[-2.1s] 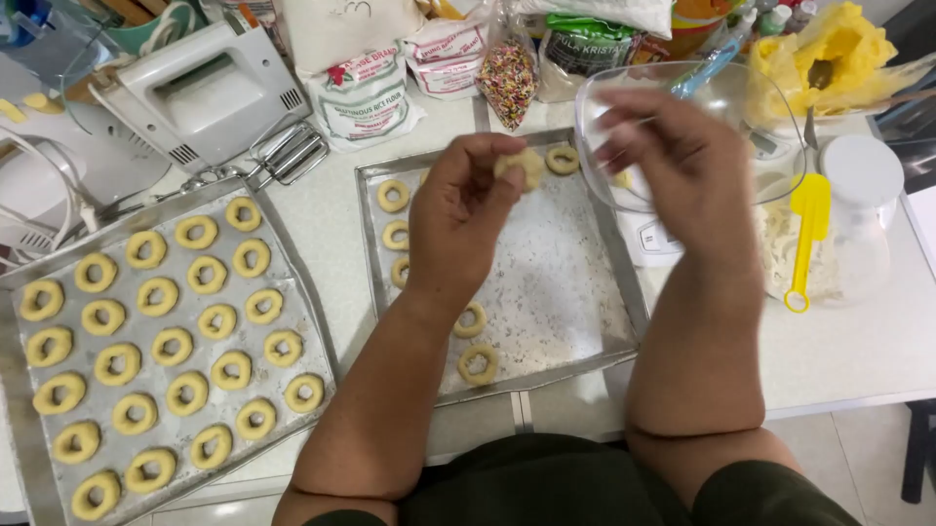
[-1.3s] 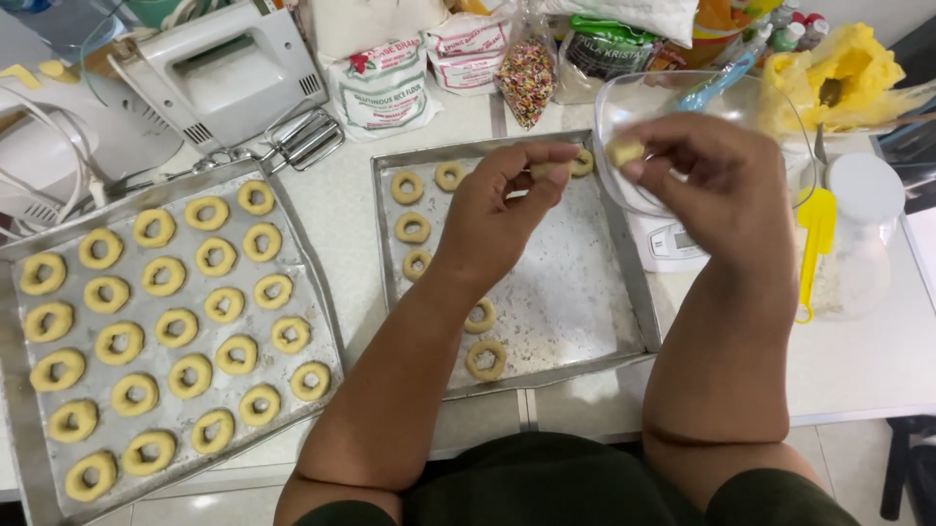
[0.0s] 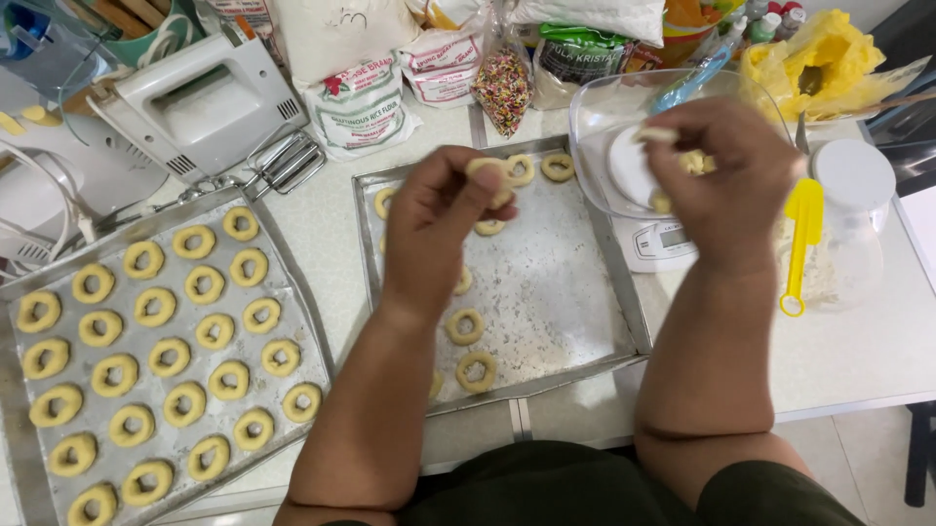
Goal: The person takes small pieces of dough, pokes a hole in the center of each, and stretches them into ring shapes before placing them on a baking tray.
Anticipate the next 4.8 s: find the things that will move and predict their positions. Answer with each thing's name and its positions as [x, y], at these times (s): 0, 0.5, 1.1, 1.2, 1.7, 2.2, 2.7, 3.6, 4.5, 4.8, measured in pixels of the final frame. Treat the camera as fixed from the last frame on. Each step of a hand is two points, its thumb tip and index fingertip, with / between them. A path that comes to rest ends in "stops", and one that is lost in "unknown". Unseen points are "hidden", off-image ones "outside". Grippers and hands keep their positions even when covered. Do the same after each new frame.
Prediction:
pale dough piece: [488, 177] [518, 189] [511, 192] [519, 189] [521, 189] [538, 178] [508, 175] [535, 178] [535, 181] [521, 184]
small dough scrap: [657, 134] [611, 145] stops
left hand: [492, 173]/[496, 179] [521, 187]/[504, 156] [506, 194]/[515, 144] [507, 197]/[502, 115] [521, 200]/[529, 171] [523, 203]/[527, 167] [503, 187]/[478, 184] [543, 197]/[528, 149] [542, 194]/[523, 144] [529, 185]/[510, 176]
right hand: [658, 124]/[655, 127] [660, 130]/[651, 94] [520, 200]/[513, 149] [536, 191]/[528, 125] [544, 184]/[541, 173] [553, 182]/[566, 146] [531, 192]/[533, 170] [558, 172]/[537, 178] [555, 165]/[541, 176] [550, 199]/[531, 168]

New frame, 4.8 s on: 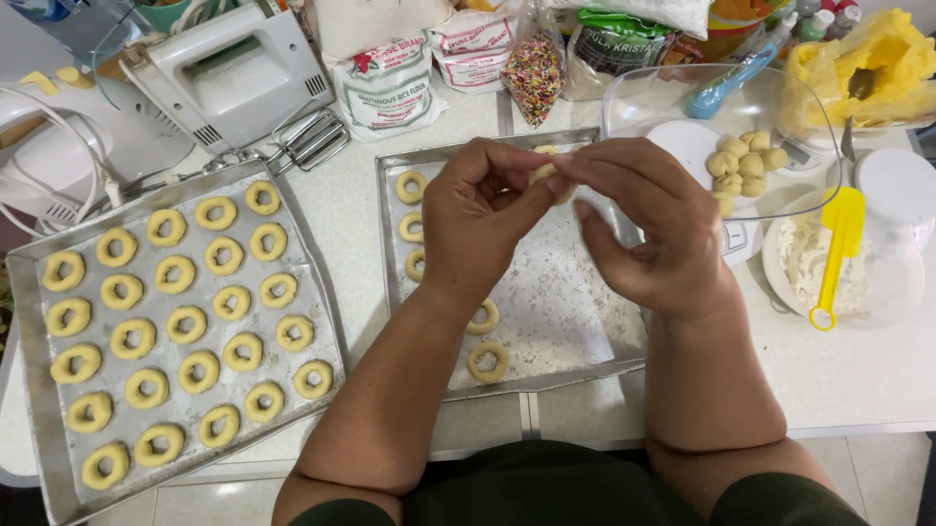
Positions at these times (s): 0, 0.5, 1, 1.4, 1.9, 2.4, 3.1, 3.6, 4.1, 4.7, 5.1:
pale dough piece: [553, 178] [568, 173] [572, 177] [562, 180] [563, 186] [566, 181] [576, 186] [556, 174] [567, 185] [566, 167] [564, 179]
left hand: [561, 180]/[542, 170] [558, 176]/[553, 149] [570, 185]/[574, 155] [549, 172]/[562, 157] [559, 175]/[574, 159] [548, 169]/[577, 163] [564, 183]/[588, 157] [555, 178]/[556, 145] [582, 205]/[573, 159] [556, 179]/[562, 137] [546, 175]/[560, 140]
right hand: [582, 196]/[566, 162] [595, 162]/[581, 175] [600, 162]/[587, 178] [579, 181]/[578, 173] [578, 179]/[578, 172] [577, 200]/[588, 161] [587, 182]/[588, 189] [578, 184]/[587, 129] [567, 182]/[574, 169] [557, 183]/[566, 156] [564, 184]/[570, 174]

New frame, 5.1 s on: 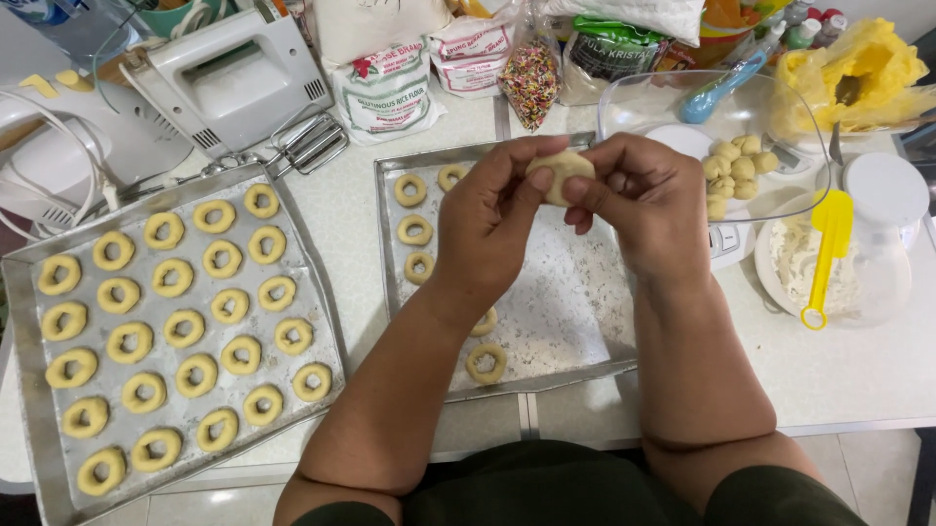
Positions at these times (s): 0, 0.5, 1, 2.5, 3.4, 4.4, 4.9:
pale dough piece: [562, 177] [582, 194] [579, 197] [560, 181] [583, 188] [570, 182] [564, 182]
left hand: [544, 173]/[558, 138] [587, 203]/[593, 151] [574, 190]/[572, 176] [550, 175]/[553, 189] [583, 201]/[577, 182] [577, 197]/[565, 161] [561, 181]/[553, 180]
right hand: [562, 182]/[567, 173] [590, 162]/[588, 179] [584, 165]/[583, 187] [568, 189]/[566, 189] [577, 192]/[602, 140] [562, 200]/[577, 181] [562, 190]/[569, 172]

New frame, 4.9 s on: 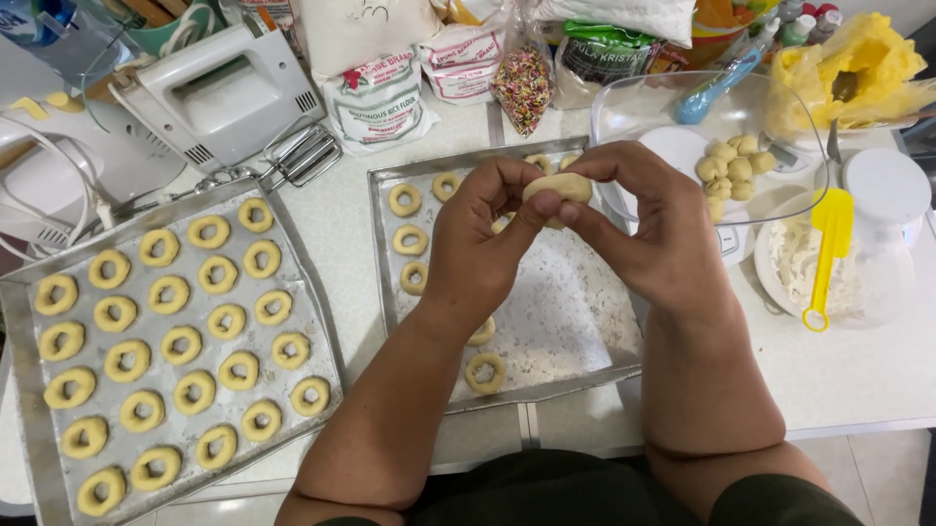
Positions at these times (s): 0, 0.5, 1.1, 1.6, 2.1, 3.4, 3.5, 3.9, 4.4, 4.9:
pale dough piece: [557, 194] [566, 203] [558, 218] [554, 250] [560, 262] [552, 269] [541, 272] [557, 278] [549, 244] [562, 263]
left hand: [554, 194]/[546, 192] [556, 197]/[555, 222] [545, 212]/[564, 222] [554, 249]/[543, 259] [560, 267]/[551, 271] [547, 266]/[545, 268] [529, 258]/[535, 247] [545, 269]/[543, 240] [514, 250]/[518, 215] [570, 278]/[559, 234]
right hand: [556, 203]/[563, 184] [565, 209]/[567, 200] [568, 224]/[568, 211] [563, 260]/[571, 253] [556, 273]/[557, 250] [563, 266]/[557, 244] [552, 275]/[553, 250] [552, 267]/[562, 231] [546, 303]/[562, 227] [555, 261]/[562, 238]

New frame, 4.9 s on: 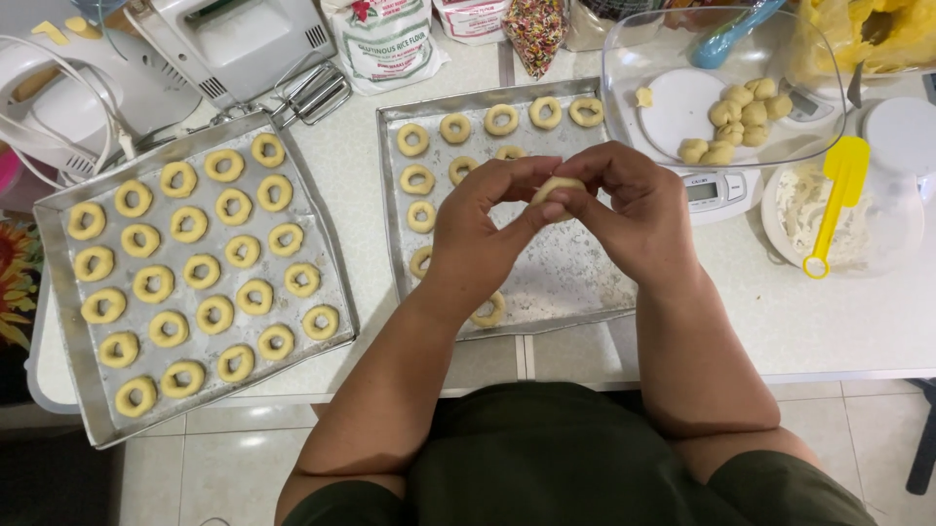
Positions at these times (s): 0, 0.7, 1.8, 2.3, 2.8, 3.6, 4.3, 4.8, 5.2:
pale dough piece: [559, 194] [544, 197] [547, 193] [557, 197] [550, 208] [548, 206] [561, 187] [538, 188] [537, 192]
left hand: [565, 207]/[557, 164] [535, 188]/[542, 166] [534, 197]/[523, 160] [534, 194]/[522, 160] [506, 175]/[529, 182] [547, 198]/[535, 189] [566, 208]/[567, 181] [717, 410]/[813, 425] [663, 342]/[728, 343]
right hand: [553, 193]/[560, 170] [545, 205]/[559, 165] [542, 182]/[534, 173] [556, 180]/[553, 167] [546, 193]/[546, 172] [542, 199]/[548, 183] [561, 172]/[565, 135] [538, 176]/[537, 151] [536, 181]/[535, 154]

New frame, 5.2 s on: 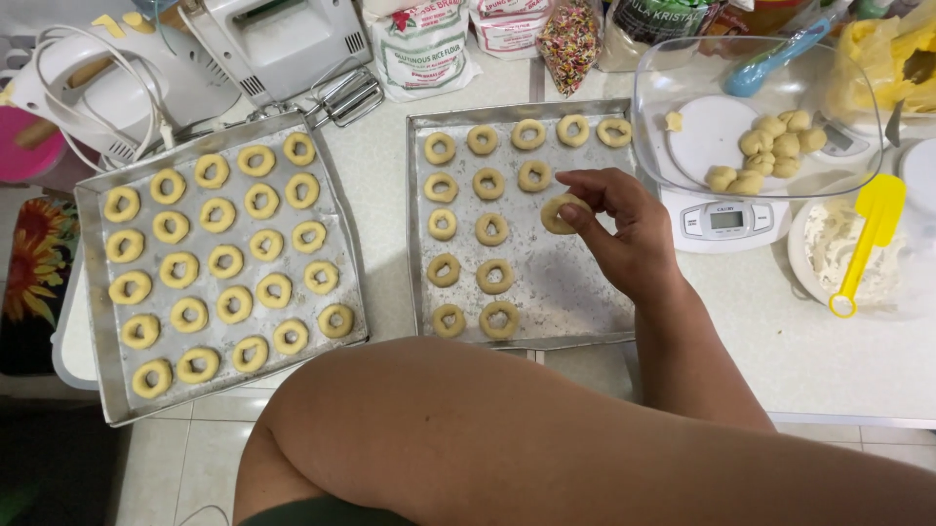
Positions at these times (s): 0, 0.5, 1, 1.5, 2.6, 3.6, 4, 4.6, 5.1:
pale dough piece: [565, 215] [571, 217] [607, 193] [588, 208] [577, 216] [565, 221] [565, 213] stops
left hand: [690, 382]/[761, 391] [767, 449]/[841, 452] [601, 219]/[579, 173] [578, 201]/[582, 197] [559, 197]/[563, 217] [569, 213]/[563, 194] [554, 203]/[557, 200] [543, 201]/[547, 195] [558, 204]/[559, 198]
right hand: [565, 203]/[566, 177] [571, 207]/[574, 178] [616, 182]/[619, 157] [606, 194]/[602, 185] [573, 207]/[580, 183] [570, 213]/[586, 161] [571, 211]/[580, 166] [578, 211]/[575, 171] [571, 215]/[582, 163]

